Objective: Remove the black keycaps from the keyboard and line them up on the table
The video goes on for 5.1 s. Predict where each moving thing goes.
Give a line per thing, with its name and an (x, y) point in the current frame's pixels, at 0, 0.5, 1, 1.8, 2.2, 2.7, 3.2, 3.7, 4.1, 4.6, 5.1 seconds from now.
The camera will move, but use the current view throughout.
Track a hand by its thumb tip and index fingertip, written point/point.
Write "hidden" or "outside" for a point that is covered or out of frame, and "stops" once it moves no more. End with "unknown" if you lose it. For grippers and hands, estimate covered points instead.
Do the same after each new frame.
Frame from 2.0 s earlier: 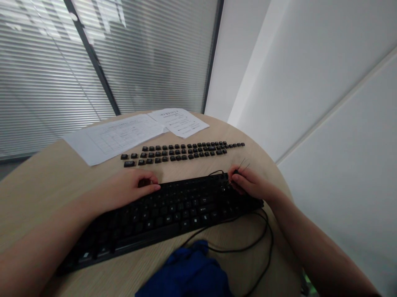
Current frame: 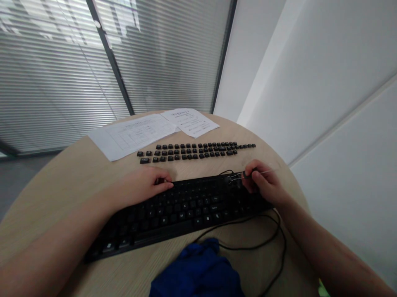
wire keycap puller with black handle: (249, 174) (230, 207) (229, 216) (235, 210) (239, 213) (259, 172) hidden hidden hidden hidden (271, 168)
black keycap: (228, 180) (202, 199) (199, 205) (210, 205) (215, 208) (240, 165) (241, 151) stops
left hand: (172, 184)/(170, 188) (199, 205)/(202, 205) (197, 207)/(203, 208) (207, 207)/(201, 216) (212, 210)/(207, 219) (187, 186)/(185, 191) (171, 168)/(167, 174) (171, 169)/(167, 175) (173, 171)/(169, 177) (169, 168)/(166, 174) (171, 176)/(171, 178)
right hand: (252, 173)/(248, 176) (230, 221)/(224, 215) (227, 237)/(217, 226) (225, 205)/(217, 195) (219, 211)/(217, 202) (240, 168)/(239, 164) (243, 153)/(242, 152) (242, 153)/(240, 151) (240, 153)/(239, 153) (248, 145)/(247, 147) (279, 150)/(259, 163)

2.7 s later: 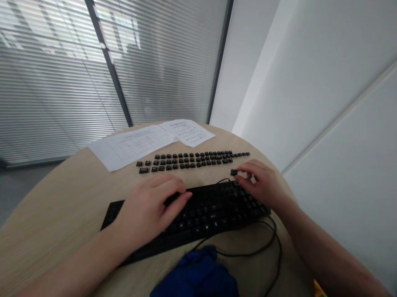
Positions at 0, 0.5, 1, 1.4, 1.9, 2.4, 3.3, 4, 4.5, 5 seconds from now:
wire keycap puller with black handle: (253, 179) hidden hidden hidden hidden (264, 175) (247, 180) (248, 183) stops
black keycap: (234, 172) (237, 159) stops
left hand: (187, 193)/(184, 198) (171, 177)/(167, 183) (171, 177)/(167, 184) (172, 179)/(168, 185) (169, 177)/(165, 183) (170, 185)/(170, 187) (171, 196)/(172, 197) stops
right hand: (236, 176)/(234, 172) (239, 161)/(238, 160) (238, 161)/(236, 159) (236, 161)/(235, 161) (243, 153)/(242, 155) (269, 158)/(253, 170) (246, 179)/(243, 181) (247, 176)/(245, 184) (242, 183)/(242, 189) (243, 183)/(242, 188)

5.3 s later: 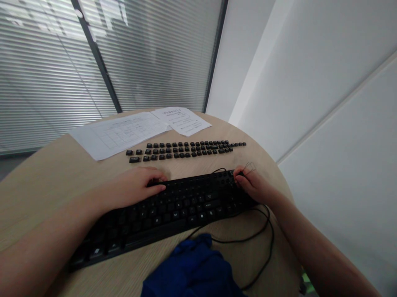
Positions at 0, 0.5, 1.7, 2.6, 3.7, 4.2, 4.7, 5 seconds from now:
wire keycap puller with black handle: (240, 174) (241, 178) (246, 173) (235, 200) (226, 217) (240, 202) (232, 219) (231, 228)
black keycap: hidden hidden (234, 182) (209, 188) (195, 195) (188, 184) (205, 209) (207, 218)
left hand: (165, 186)/(166, 188) (165, 186)/(166, 187) (165, 186)/(166, 188) (191, 192)/(190, 192) (202, 204)/(201, 200) (193, 190)/(194, 189) (208, 219)/(210, 217) (211, 226)/(214, 225)
right hand: (234, 177)/(234, 180) (234, 181)/(238, 186) (239, 170)/(238, 179) (227, 208)/(223, 202) (218, 231)/(215, 224) (237, 207)/(228, 205) (219, 213)/(212, 205) (216, 221)/(209, 216)

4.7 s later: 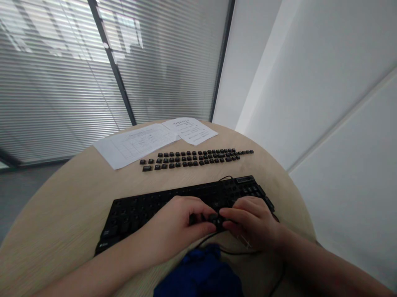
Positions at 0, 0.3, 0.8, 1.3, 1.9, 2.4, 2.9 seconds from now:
wire keycap puller with black handle: (241, 229) (240, 237) (263, 158) hidden hidden hidden (273, 146)
black keycap: (213, 217) (216, 226) (253, 156) (243, 156) stops
left hand: (217, 227)/(219, 226) (220, 235)/(223, 233) (176, 182)/(174, 188) (172, 178)/(171, 183) (172, 176)/(171, 180) (173, 176)/(172, 180) (172, 177)/(166, 183)
right hand: (228, 221)/(221, 213) (225, 230)/(218, 224) (252, 159)/(251, 155) (244, 159)/(242, 156) (246, 158)/(242, 156) (245, 157)/(242, 155) (284, 134)/(265, 139)

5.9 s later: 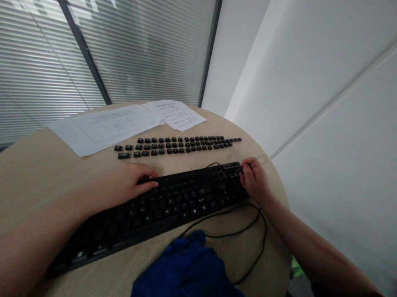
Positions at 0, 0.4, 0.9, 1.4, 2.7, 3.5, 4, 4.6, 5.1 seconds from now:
wire keycap puller with black handle: (247, 167) (249, 167) (255, 167) (217, 189) (222, 197) (203, 211) (223, 174) hidden hidden
black keycap: hidden (235, 177) (237, 175) (184, 190) (180, 192) (184, 200) (211, 172) (249, 138) (239, 143)
left hand: (156, 182)/(156, 183) (156, 182)/(155, 184) (156, 179)/(156, 178) (183, 191)/(187, 181) (183, 198)/(187, 193) (184, 200)/(188, 196) (161, 154)/(159, 158) (138, 167)/(137, 175) (134, 162)/(136, 166)
right hand: (242, 165)/(240, 167) (243, 163)/(244, 166) (252, 162)/(252, 164) (213, 192)/(205, 195) (210, 184)/(196, 176) (186, 200)/(186, 195) (209, 169)/(205, 164) (242, 139)/(241, 138) (236, 146)/(234, 145)

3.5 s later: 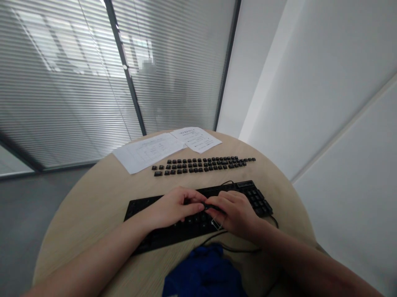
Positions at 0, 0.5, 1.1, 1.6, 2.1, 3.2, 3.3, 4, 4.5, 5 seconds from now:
wire keycap puller with black handle: (221, 220) (237, 189) hidden hidden hidden hidden hidden (257, 174) (259, 180) (257, 181)
black keycap: (207, 206) (226, 185) (261, 157) (253, 161) stops
left hand: (206, 208)/(209, 207) (189, 171)/(187, 174) (173, 181)/(170, 187) (168, 177)/(168, 181) (167, 177)/(168, 181) (168, 176)/(167, 179) (168, 176)/(167, 179) (170, 178)/(169, 181) (170, 180)/(170, 182) (172, 182)/(172, 186)
right hand: (207, 209)/(207, 206) (225, 184)/(222, 180) (256, 157)/(256, 157) (251, 164)/(249, 163) (250, 164)/(248, 164) (259, 155)/(255, 155) (263, 153)/(257, 154) (253, 175)/(250, 174) (256, 177)/(256, 181) (254, 184)/(254, 186)

